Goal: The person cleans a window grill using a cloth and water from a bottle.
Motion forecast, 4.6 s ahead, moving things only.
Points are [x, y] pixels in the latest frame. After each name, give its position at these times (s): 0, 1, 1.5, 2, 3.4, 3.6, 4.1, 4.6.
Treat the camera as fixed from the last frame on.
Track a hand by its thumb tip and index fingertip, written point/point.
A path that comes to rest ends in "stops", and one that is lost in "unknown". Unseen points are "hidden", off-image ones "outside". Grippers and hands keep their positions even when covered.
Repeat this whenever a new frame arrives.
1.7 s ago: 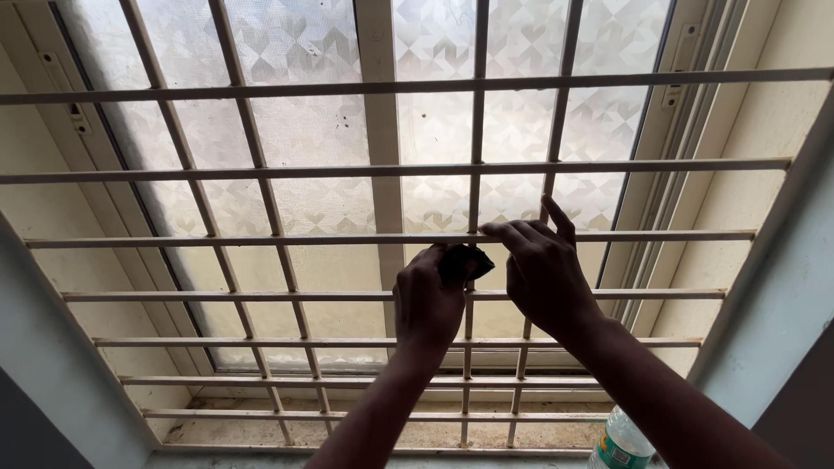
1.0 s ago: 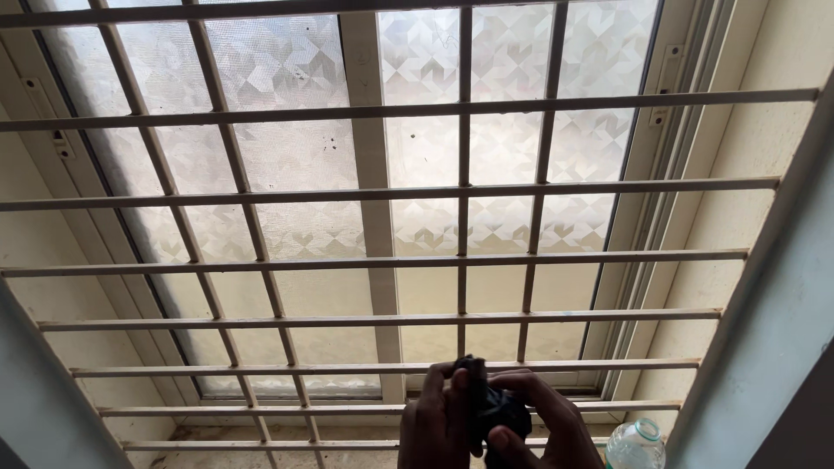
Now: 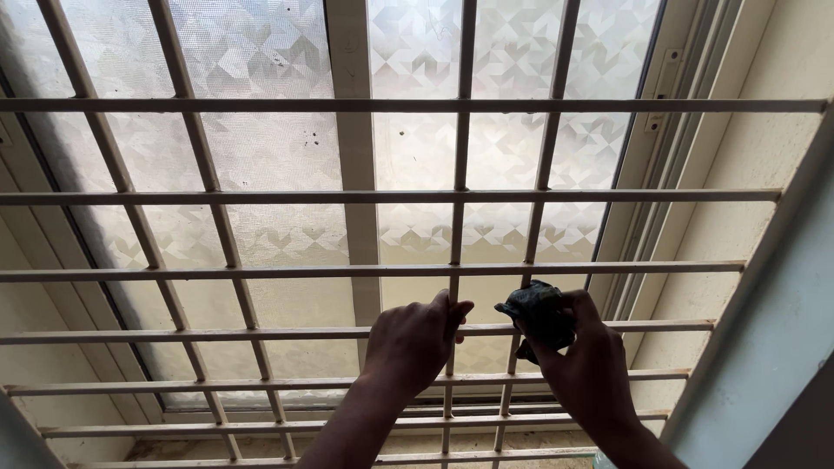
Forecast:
dark cleaning cloth: [541, 317] [510, 322] [481, 412] [480, 386] [498, 389] [493, 423] [468, 412] [511, 417]
left hand: [467, 303]/[454, 312] [460, 302]/[448, 322] [476, 321]/[460, 316] [484, 327]/[458, 310] [423, 395]/[434, 370] [417, 403]/[437, 369] [416, 407]/[436, 373] [432, 403]/[433, 370]
right hand: [519, 324]/[546, 302] [497, 359]/[479, 338] [468, 414]/[483, 384] [457, 383]/[465, 359] [492, 421]/[490, 408] [475, 429]/[493, 399] [455, 420]/[467, 398] [504, 405]/[510, 401]

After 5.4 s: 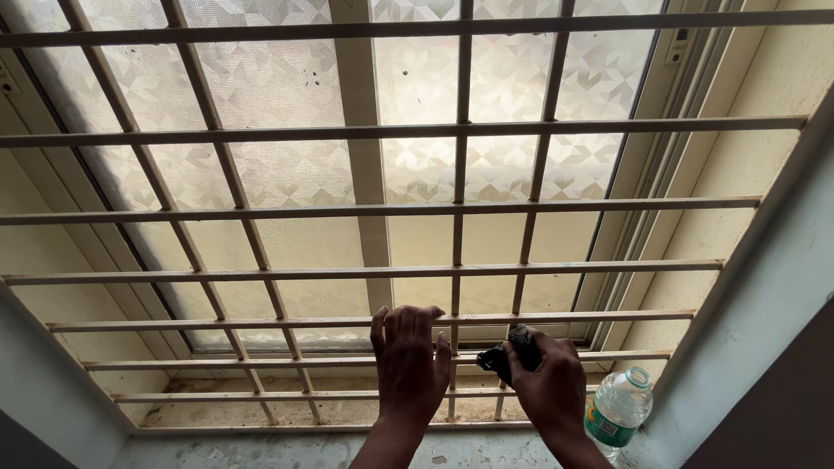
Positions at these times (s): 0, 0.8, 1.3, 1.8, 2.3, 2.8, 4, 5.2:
dark cleaning cloth: [511, 354] [498, 384] [508, 377] [504, 384] [462, 377] [491, 411] [388, 397] [397, 375]
left hand: [442, 338]/[437, 311] [458, 403]/[451, 331] [442, 393]/[451, 337] [437, 394]/[449, 340] [412, 399]/[445, 339] [456, 430]/[448, 395] [390, 409]/[380, 393] [401, 388]/[396, 363]
right hand: [507, 345]/[525, 333] [489, 384]/[507, 364] [505, 369]/[523, 364] [498, 379]/[514, 372] [452, 368]/[456, 364] [485, 424]/[494, 415] outside/[555, 466] outside/[518, 468]

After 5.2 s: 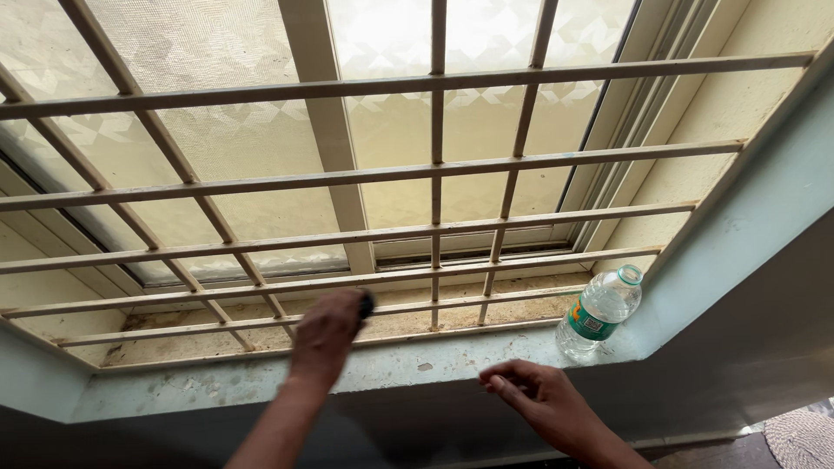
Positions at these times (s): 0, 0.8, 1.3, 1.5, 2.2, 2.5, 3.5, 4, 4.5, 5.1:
dark cleaning cloth: [361, 306] [496, 333] [507, 234] [523, 241] [561, 238] [551, 251] [422, 209] [468, 219] [477, 107] [445, 156]
left hand: [366, 318]/[359, 295] [478, 364]/[469, 315] [426, 238]/[411, 224] [424, 242]/[411, 234] [419, 240]/[403, 234] [422, 242]/[403, 240] [412, 242]/[406, 234] [393, 154]/[386, 131] [404, 72]/[390, 114] [403, 86]/[389, 123]
right hand: [498, 383]/[485, 379] [508, 310]/[502, 299] [525, 235]/[512, 202] [545, 247]/[532, 212] [552, 232]/[553, 218] [552, 236]/[550, 217] [416, 209]/[417, 153] [465, 182]/[463, 165] [494, 70]/[512, 23] [434, 117]/[438, 101]

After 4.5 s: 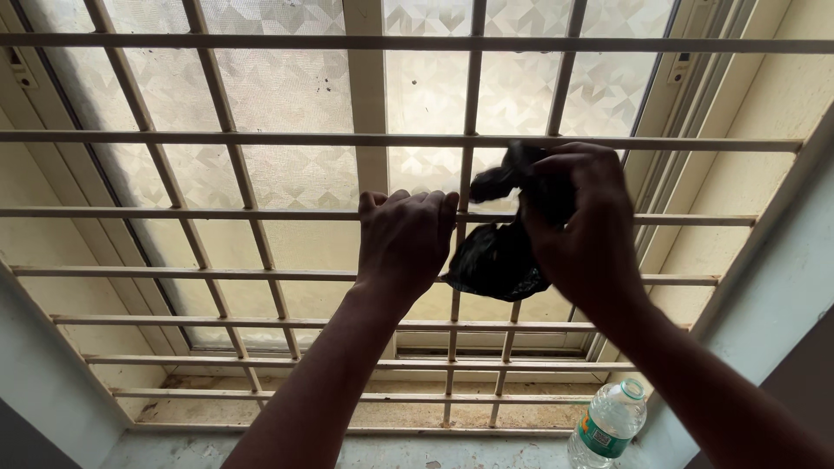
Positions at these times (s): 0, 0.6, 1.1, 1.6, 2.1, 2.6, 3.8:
dark cleaning cloth: [511, 228] [482, 260] [535, 173] [532, 195] [505, 138] [555, 146] [608, 440]
clear plastic water bottle with green label: [607, 427] [607, 427] [607, 427] hidden hidden hidden [644, 426]
left hand: [455, 196]/[440, 223] [453, 205]/[438, 230] [434, 138]/[430, 115] [435, 148]/[438, 142] [410, 68]/[400, 50] [426, 75]/[423, 60] [617, 424]/[604, 379]
right hand: [526, 202]/[542, 172] [476, 228]/[480, 216] [558, 118]/[588, 91] [539, 151]/[535, 121] [492, 90]/[469, 46] [548, 116]/[541, 87] [618, 426]/[647, 384]

